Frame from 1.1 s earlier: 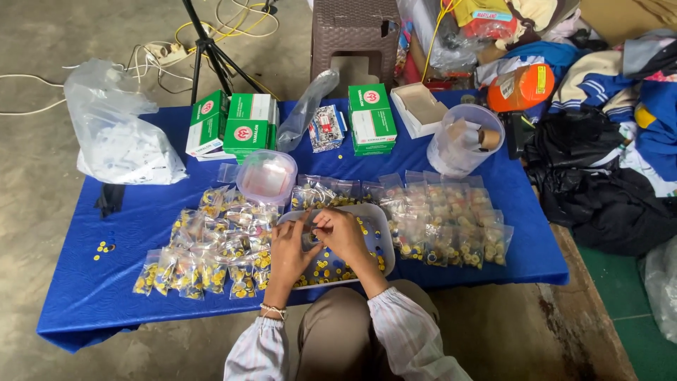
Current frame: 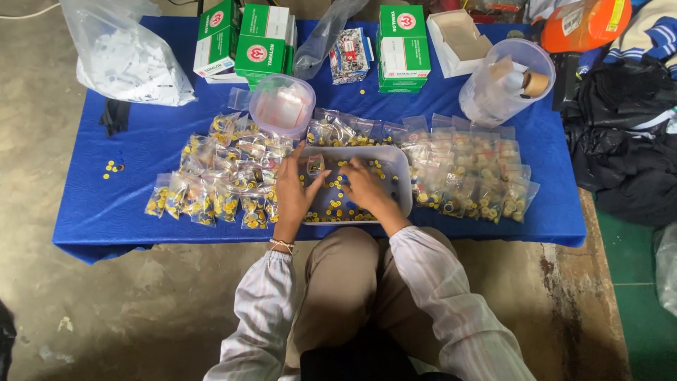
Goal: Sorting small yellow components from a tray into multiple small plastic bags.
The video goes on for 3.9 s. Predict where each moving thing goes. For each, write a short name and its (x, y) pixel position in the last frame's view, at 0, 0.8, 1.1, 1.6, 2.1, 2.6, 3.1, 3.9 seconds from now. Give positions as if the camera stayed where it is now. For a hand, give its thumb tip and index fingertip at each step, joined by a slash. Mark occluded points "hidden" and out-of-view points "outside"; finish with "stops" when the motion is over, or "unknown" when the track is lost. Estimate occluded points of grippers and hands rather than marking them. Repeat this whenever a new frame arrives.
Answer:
left hand: (327, 171)/(301, 144) (331, 174)/(306, 142) (333, 178)/(308, 142) (332, 189)/(320, 148) (330, 187)/(317, 145) (327, 173)/(296, 139) (330, 174)/(298, 139) (332, 188)/(316, 146)
right hand: (343, 186)/(340, 175) (336, 214)/(333, 210) (339, 211)/(336, 211) (333, 168)/(332, 163) (325, 172)/(326, 168) (362, 179)/(370, 183) (349, 217)/(357, 205) (328, 168)/(329, 163)

